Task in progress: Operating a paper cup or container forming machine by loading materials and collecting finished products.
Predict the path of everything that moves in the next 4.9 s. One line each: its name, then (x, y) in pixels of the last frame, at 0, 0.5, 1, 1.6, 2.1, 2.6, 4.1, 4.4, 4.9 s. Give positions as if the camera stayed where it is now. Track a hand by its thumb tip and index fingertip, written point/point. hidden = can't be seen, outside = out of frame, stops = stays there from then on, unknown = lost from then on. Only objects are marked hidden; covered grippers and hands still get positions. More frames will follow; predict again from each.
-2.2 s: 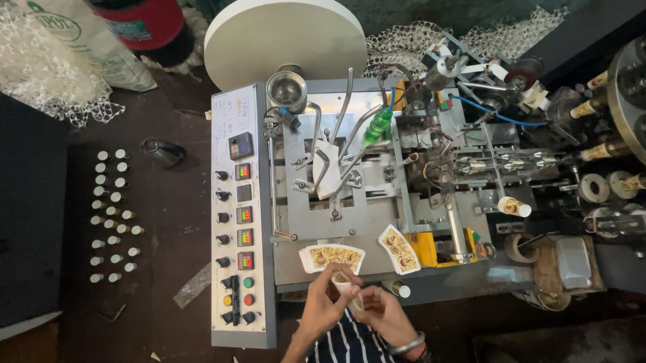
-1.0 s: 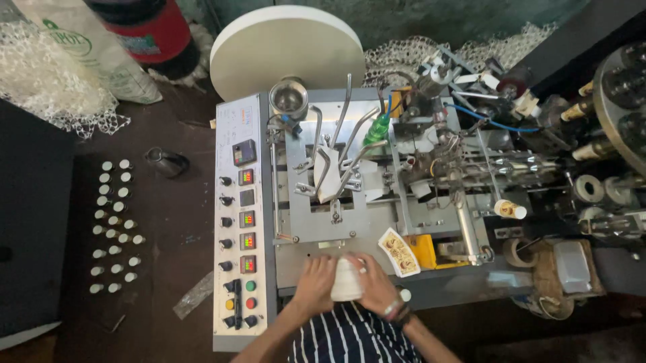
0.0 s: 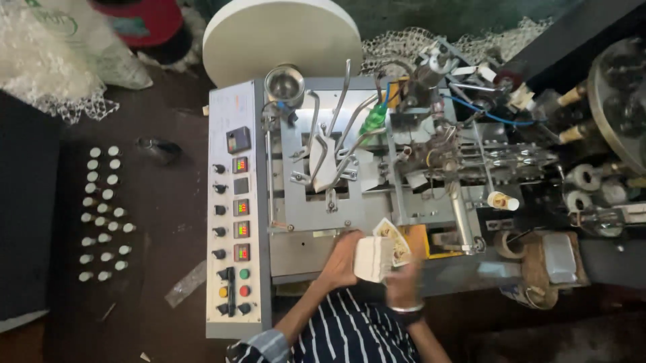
thick stack of paper cup blanks: (372, 258) (364, 259) (363, 295) (378, 295) (350, 282) (329, 303) (368, 265) stops
left hand: (370, 270)/(364, 236) (359, 271)/(352, 235) (340, 308)/(355, 268) (386, 293)/(393, 256) (373, 292)/(370, 260) (337, 266)/(343, 262) (363, 278)/(354, 242) (369, 276)/(357, 243) (370, 277)/(361, 241)
right hand: (384, 268)/(382, 244) (362, 275)/(380, 234) (363, 317)/(381, 278) (375, 315)/(364, 302) (345, 302)/(344, 288) (325, 335)/(339, 294) (385, 285)/(415, 251) (407, 289)/(442, 242) (361, 282)/(385, 239)

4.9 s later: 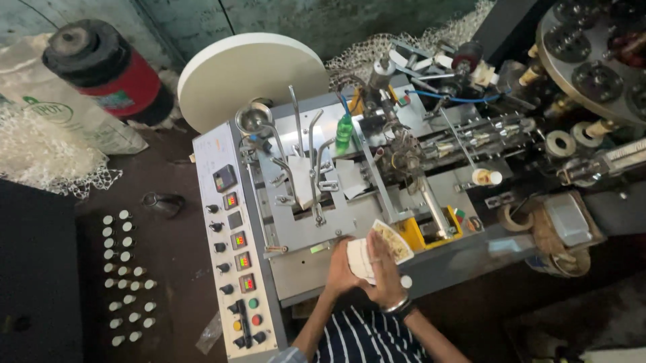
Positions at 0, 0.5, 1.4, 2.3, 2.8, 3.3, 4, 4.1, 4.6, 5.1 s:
thick stack of paper cup blanks: (362, 259) (373, 269) (309, 107) (306, 171) stops
thin bundle of printed cup blanks: hidden hidden hidden hidden hidden (392, 239) (367, 273) (367, 282) (339, 280) (331, 265)
left hand: (370, 275)/(355, 241) (370, 276)/(359, 247) (297, 74)/(285, 65) (308, 201)/(304, 202) (315, 202)/(304, 207) (362, 267)/(355, 254) (380, 290)/(370, 254) (373, 283)/(367, 260) (334, 276)/(328, 265) (322, 282)/(307, 259)
right hand: (356, 281)/(372, 235) (430, 276)/(400, 282) (345, 119)/(330, 123) (396, 247)/(386, 269) (390, 253)/(401, 244) (392, 257)/(403, 242) (377, 302)/(374, 279) (374, 302)/(371, 280) (350, 295)/(352, 275) (385, 260)/(402, 237)

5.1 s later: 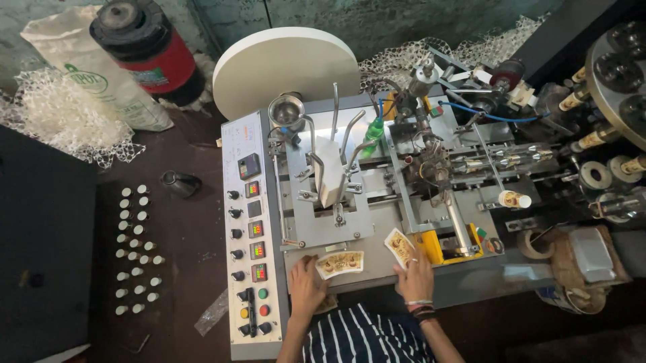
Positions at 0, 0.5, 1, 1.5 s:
small stack of printed cup blanks: (402, 248) (376, 275) (375, 289) (350, 290)
left hand: (329, 280)/(316, 256) (381, 283)/(366, 244) (376, 292)/(369, 263) (352, 281)/(348, 272)
right hand: (393, 265)/(412, 244) (382, 298)/(379, 274) (377, 308)/(377, 285) (358, 306)/(360, 293)

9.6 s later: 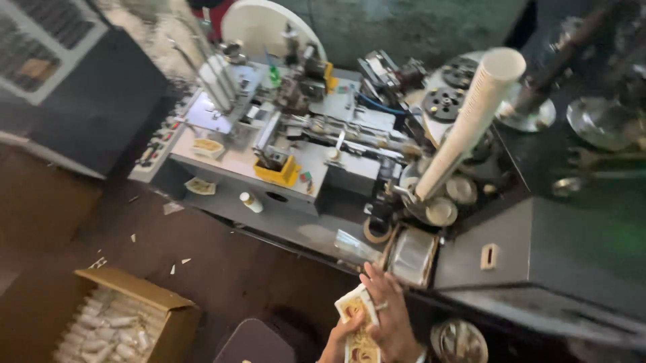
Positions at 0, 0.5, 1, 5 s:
thick stack of printed cup blanks: (358, 325) (343, 334) (313, 283) (153, 183)
left hand: (358, 312)/(370, 294) (334, 316)/(340, 295) (299, 281)/(308, 271) (160, 180)/(172, 183)
right hand: (367, 328)/(363, 275) (327, 297)/(305, 270) (306, 307)/(301, 269) unknown

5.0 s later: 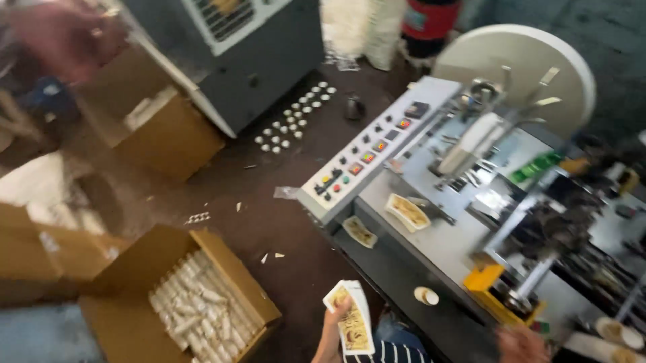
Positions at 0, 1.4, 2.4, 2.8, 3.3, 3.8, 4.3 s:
thick stack of printed cup blanks: (350, 316) (458, 266) (475, 257) (485, 252) (486, 243) stops
left hand: (349, 299)/(356, 299) (465, 269)/(473, 242) (471, 262)/(465, 259) (441, 249)/(444, 249) (445, 247)/(456, 235) (434, 233)/(450, 217) (427, 232)/(428, 224)

